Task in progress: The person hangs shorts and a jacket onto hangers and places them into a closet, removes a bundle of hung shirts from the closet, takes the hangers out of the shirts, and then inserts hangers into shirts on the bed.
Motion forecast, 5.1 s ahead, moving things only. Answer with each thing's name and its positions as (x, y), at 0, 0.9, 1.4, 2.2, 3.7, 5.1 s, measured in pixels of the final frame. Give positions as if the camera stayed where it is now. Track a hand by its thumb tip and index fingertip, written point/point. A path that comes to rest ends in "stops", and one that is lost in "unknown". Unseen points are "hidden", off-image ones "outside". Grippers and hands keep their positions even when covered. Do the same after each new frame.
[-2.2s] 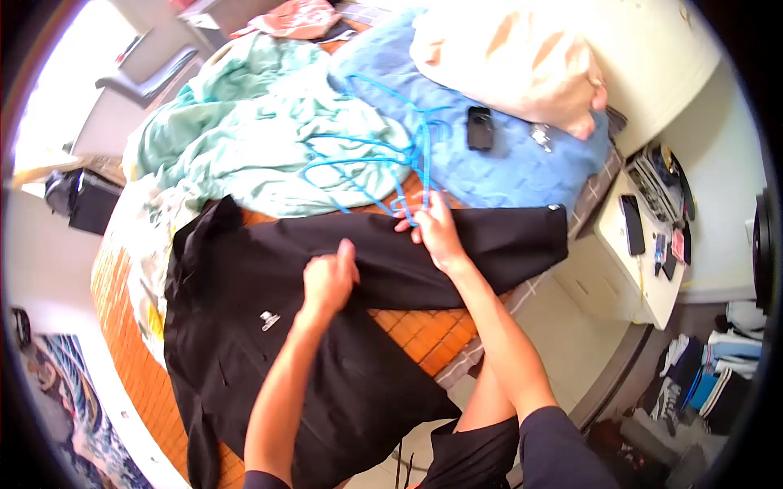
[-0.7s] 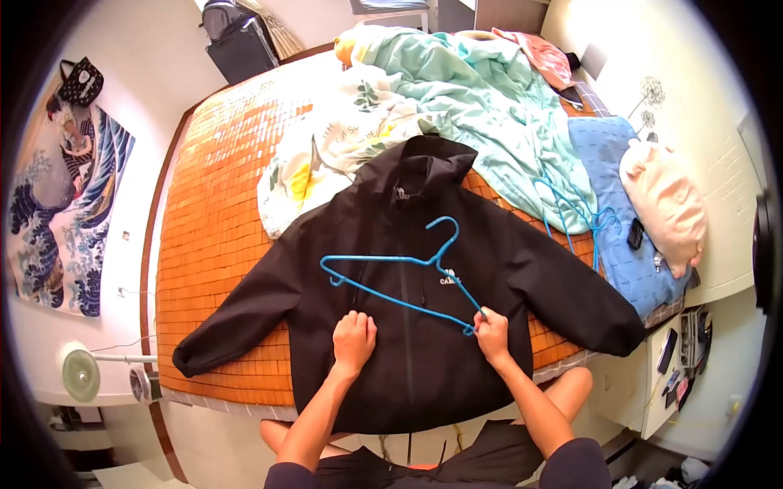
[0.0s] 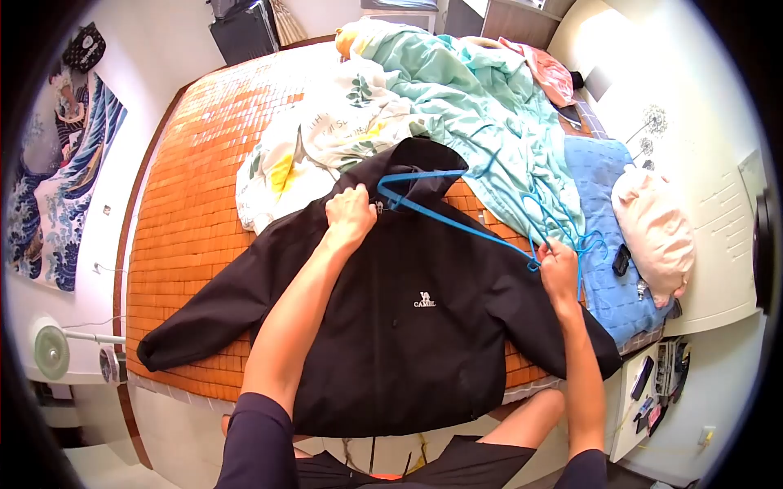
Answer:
black hooded jacket: (385, 312) (379, 326) (383, 328) (374, 330) (383, 371) (376, 385)
blue plastic hanger: (459, 202) (361, 220) (343, 238) (319, 228) (396, 365) (374, 398)
left hand: (373, 205)/(359, 197) (351, 223)/(325, 207) (334, 232)/(318, 230) (317, 215)/(314, 216) (308, 384)/(291, 351) (304, 417)/(270, 387)
right hand: (550, 252)/(544, 253) (440, 233)/(439, 236) (439, 245)/(425, 248) (465, 257)/(459, 248) (447, 365)/(457, 350) (479, 419)/(485, 414)

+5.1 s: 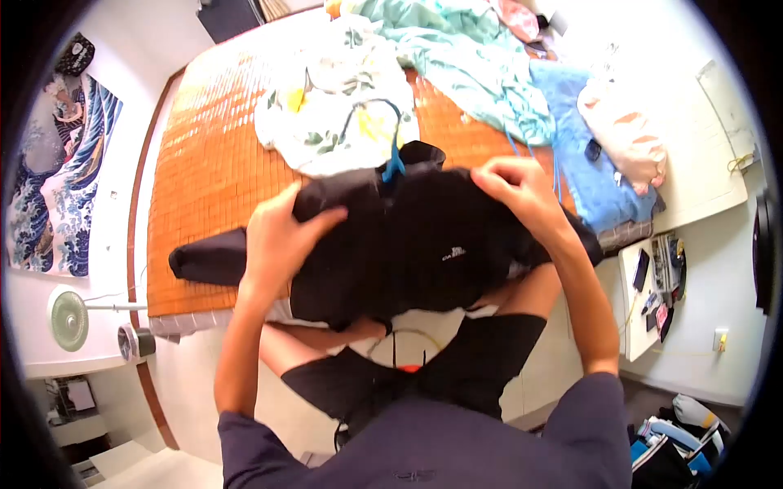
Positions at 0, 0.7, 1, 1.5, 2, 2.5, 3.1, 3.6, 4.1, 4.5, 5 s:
black hooded jacket: (391, 251) (394, 265) (393, 274) (393, 281) (395, 264) (407, 206) (434, 186) (555, 210) (665, 300) (682, 411) (664, 483)
blue plastic hanger: (394, 169) (415, 216) (416, 227) (431, 265) (414, 205) (427, 169) (460, 158) (665, 191) (730, 348) hidden hidden
left hand: (338, 211)/(311, 190) (335, 249)/(305, 248) (334, 256)/(301, 257) (349, 278)/(318, 266) (330, 230)/(310, 247) (369, 215)/(325, 204) (383, 194)/(349, 194) (498, 238)/(459, 174) (625, 155)/(650, 144) (713, 389)/(721, 387) unknown
right hand: (474, 175)/(481, 189) (446, 225)/(437, 215) (456, 221)/(459, 223) (458, 265)/(459, 264) (482, 219)/(485, 211) (492, 194)/(493, 182) (511, 198)/(507, 204) (649, 234)/(656, 259) (678, 410)/(666, 411) unknown

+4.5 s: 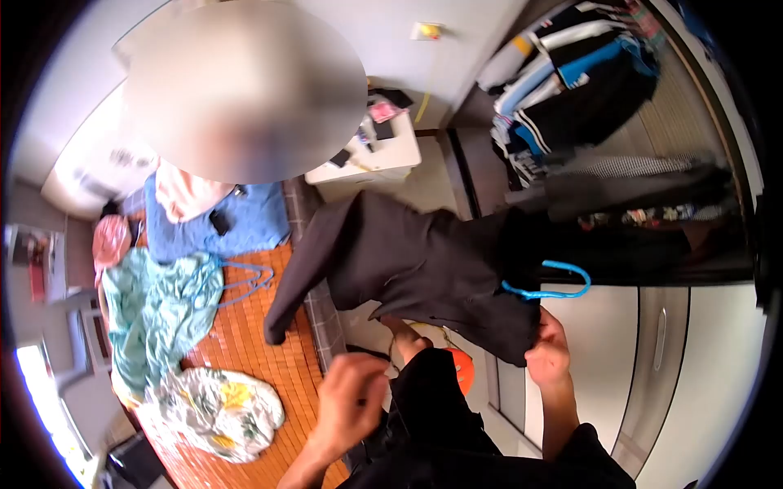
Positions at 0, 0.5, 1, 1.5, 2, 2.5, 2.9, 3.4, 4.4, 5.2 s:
black hooded jacket: (440, 269) (549, 218) (561, 193) (570, 120) (583, 117) (614, 103) (642, 97) (661, 136) (648, 44) (648, 44)
blue plastic hanger: (526, 292) (621, 244) (596, 191) (606, 124) (629, 129) (639, 97) (672, 81) (684, 104) (662, 42) (662, 42)
bundle of shirts on hangers: hidden hidden hidden (598, 38) (598, 38) (598, 38) (598, 38) (598, 38) (614, 41) (618, 52)
left hand: (379, 379)/(382, 368) (539, 347)/(537, 302) (536, 243)/(534, 225) (559, 141)/(544, 132) (596, 116)/(582, 106) (606, 99)/(597, 94) (626, 78)/(620, 67) (645, 64)/(639, 60) (622, 44)/(609, 25) (624, 39)/(619, 27)
right hand: (531, 356)/(517, 307) (558, 287)/(580, 254) (574, 224)/(576, 195) (622, 119)/(605, 133) (630, 128)/(611, 141) (642, 99)/(637, 100) (681, 102)/(676, 103) (668, 103)/(669, 111) (627, 28)/(630, 33) (636, 21)/(632, 27)

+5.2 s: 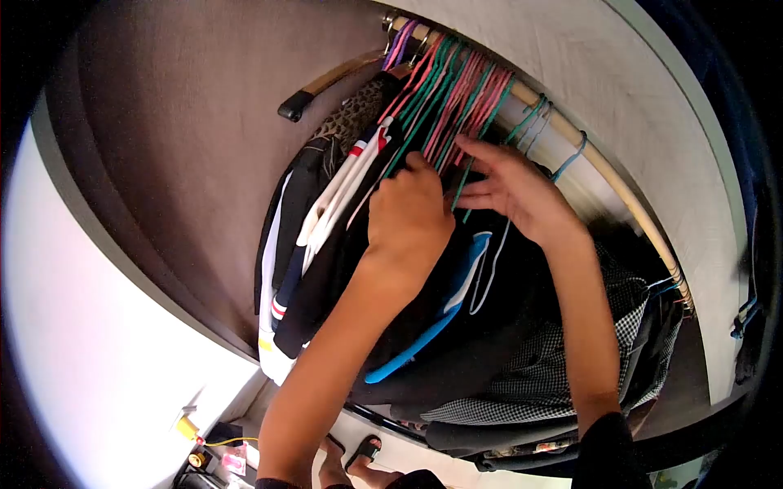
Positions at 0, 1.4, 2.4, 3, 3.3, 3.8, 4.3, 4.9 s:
bundle of shirts on hangers: (434, 244) (468, 313) outside outside hidden hidden hidden hidden
left hand: (437, 204)/(413, 174) (493, 386)/(487, 280) outside unknown
right hand: (465, 142)/(448, 154) (503, 226)/(495, 213) outside outside unknown

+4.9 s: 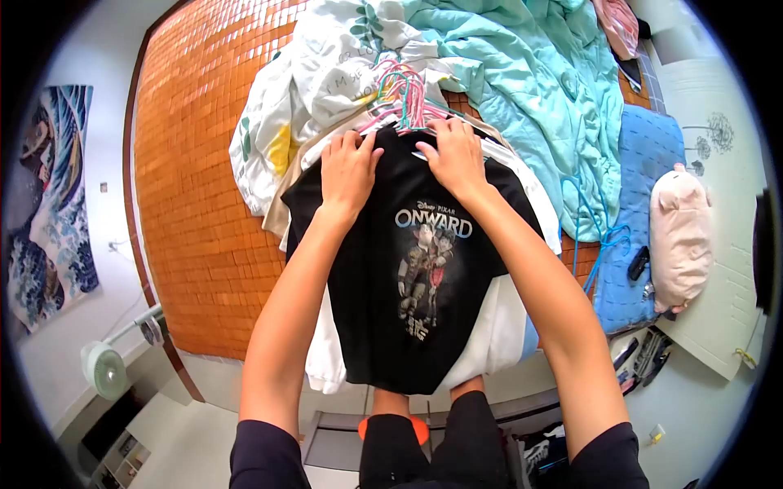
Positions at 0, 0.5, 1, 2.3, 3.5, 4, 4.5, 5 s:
bundle of shirts on hangers: (416, 244) (411, 228) stops
black Onward T-shirt: (426, 257) (445, 230) (430, 248) (434, 225) (421, 239) stops
teal wire hanger: (406, 125) (460, 141) (471, 167) (628, 145) hidden hidden hidden hidden
white sweatshirt: (489, 324) (400, 150) (400, 150) (400, 150) (397, 205) (456, 213) stops
pink wire hanger: hidden (420, 130) (420, 130) (420, 130) (540, 112) (598, 218) stops
black shirt with white tag: hidden hidden (419, 138) (419, 138) (419, 138) (407, 175) (392, 175) (417, 197)
pale pink wire hanger: hidden hidden hidden hidden (417, 136) (417, 136) (413, 146) (566, 138)
light blue shirt with navy collar: (530, 336) (533, 299) stops
left hand: (377, 152)/(371, 134) (345, 162)/(346, 159) (329, 197)/(328, 193) (352, 168)/(345, 157) (345, 229)/(347, 222) (368, 163)/(365, 146) (355, 176)/(351, 170) (374, 216)/(364, 217)
right hand: (422, 144)/(433, 124) (513, 152)/(512, 144) (520, 169)/(521, 165) (631, 203)/(638, 196) (594, 102)/(576, 104) (627, 241)/(633, 244) (405, 147)/(419, 154) (618, 140)/(603, 144)

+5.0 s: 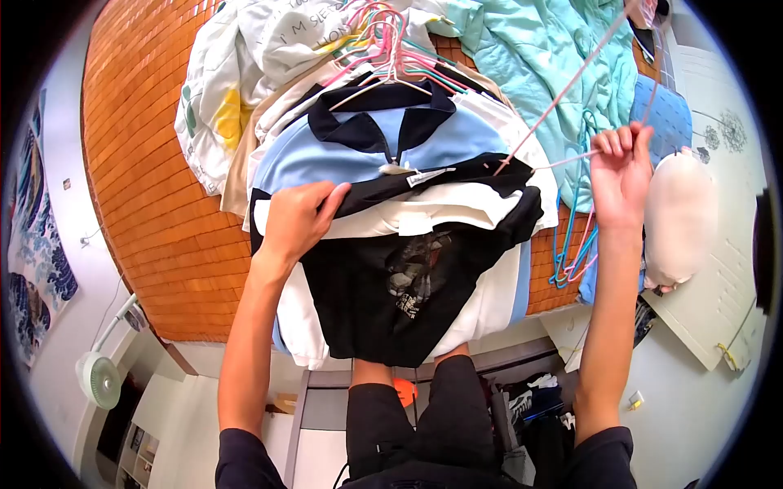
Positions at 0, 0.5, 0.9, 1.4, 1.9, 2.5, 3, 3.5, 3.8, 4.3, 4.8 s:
black shirt with white tag: (404, 186) (421, 157) (433, 208) stops
pale pink wire hanger: (587, 110) (647, 117) (570, 192) (579, 171) stops
light blue shirt with navy collar: (373, 137) (373, 137) (384, 123) (377, 151) (372, 182) (374, 186) (368, 202) (370, 217) (377, 208) (388, 204) (375, 209)
white wire hanger: (391, 83) (391, 83) (391, 83) (411, 114) (431, 157) (433, 151) (432, 167) (432, 180) (437, 179) (407, 220) (426, 224)
left hand: (347, 193)/(335, 194) (390, 187)/(380, 191) (337, 110)/(315, 98) (317, 148)/(313, 139) (284, 159)/(295, 167) (291, 171)/(304, 173) (278, 220)/(295, 194) (281, 242)/(296, 210) (274, 219)/(290, 197) (306, 229)/(304, 227) (283, 211)/(285, 208)
right hand: (650, 130)/(634, 131) (648, 92)/(625, 99) (591, 188)/(587, 187) (421, 104)/(418, 115) (467, 149)/(457, 160) (477, 128)/(464, 143) (480, 137)/(470, 151) (493, 134)/(479, 151) (496, 150)/(483, 169) (430, 223)/(428, 206) (461, 229)/(463, 231)

